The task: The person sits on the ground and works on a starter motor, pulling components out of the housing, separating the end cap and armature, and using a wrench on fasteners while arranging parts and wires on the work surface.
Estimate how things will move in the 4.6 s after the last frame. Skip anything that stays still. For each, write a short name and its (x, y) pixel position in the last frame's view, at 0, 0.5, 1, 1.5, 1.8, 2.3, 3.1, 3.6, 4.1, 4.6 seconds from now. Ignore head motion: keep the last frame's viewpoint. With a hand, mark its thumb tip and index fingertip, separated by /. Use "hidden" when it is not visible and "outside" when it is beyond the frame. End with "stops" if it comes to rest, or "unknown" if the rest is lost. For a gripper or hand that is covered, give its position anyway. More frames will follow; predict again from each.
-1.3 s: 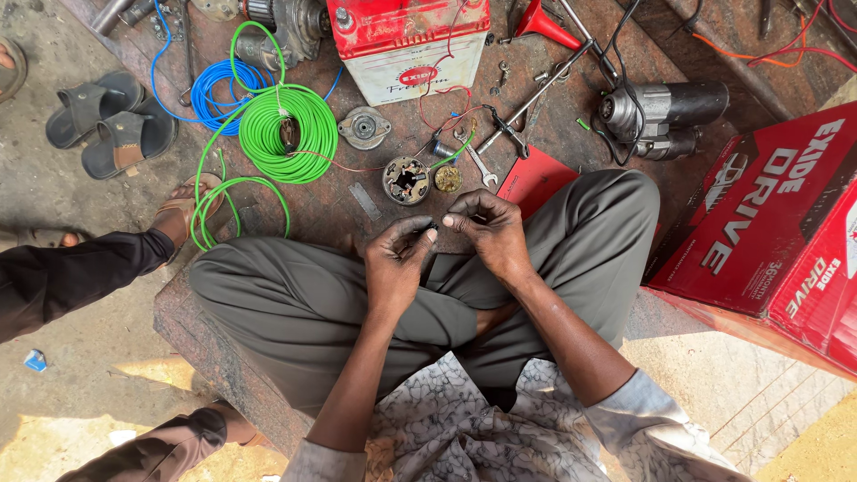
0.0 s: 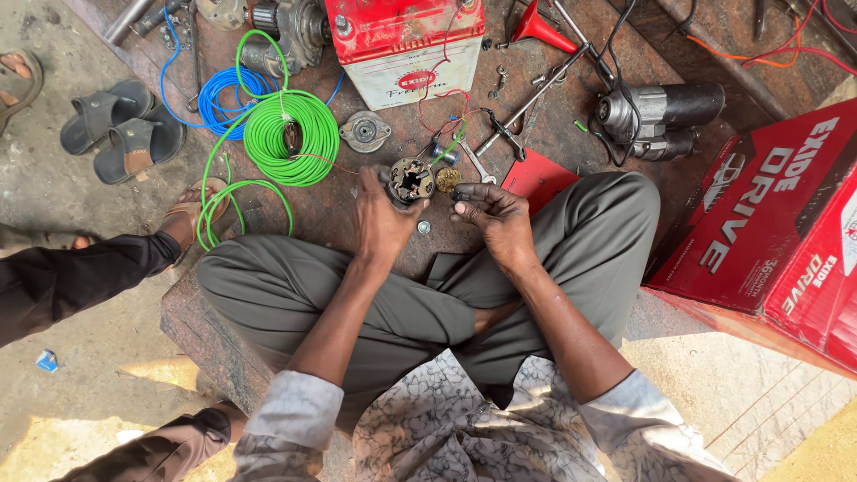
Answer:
round metal brush holder housing: (410, 181) (414, 179) (413, 181) (416, 180) (416, 179) (423, 179) (432, 181) (427, 174) (429, 169) (434, 147)
small black carbon brush: (457, 195) (451, 201) (435, 195) (432, 189) (431, 191) hidden hidden hidden hidden hidden
left hand: (425, 201)/(384, 170) (423, 194)/(413, 180) (417, 192)/(416, 179) (419, 188)/(418, 179) (421, 187)/(419, 179) (438, 205)/(422, 184) (427, 206)/(412, 159) (419, 204)/(425, 186) (412, 199)/(420, 184) (417, 180)/(424, 161)
right hand: (458, 205)/(457, 190) (452, 213)/(451, 198) (439, 198)/(436, 185) (436, 193)/(434, 189) (433, 198)/(434, 189) (444, 203)/(451, 178) (427, 207)/(450, 154) (431, 212)/(431, 172) (437, 199)/(433, 178) (444, 180)/(439, 149)

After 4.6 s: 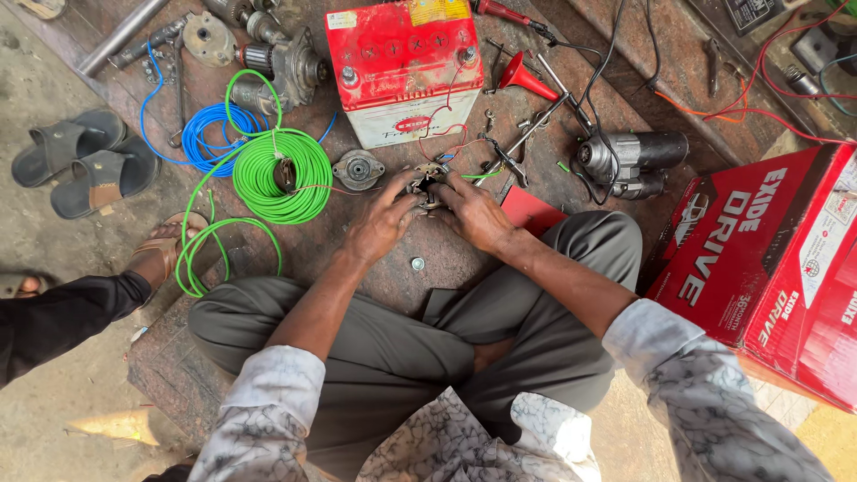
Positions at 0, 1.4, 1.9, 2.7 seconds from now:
left hand: (411, 217)/(418, 200) (429, 213)/(428, 185) (432, 217)/(423, 176) (389, 217)/(371, 212)
right hand: (438, 217)/(433, 189) (463, 191)/(435, 181) (456, 202)/(437, 171) (499, 179)/(512, 154)

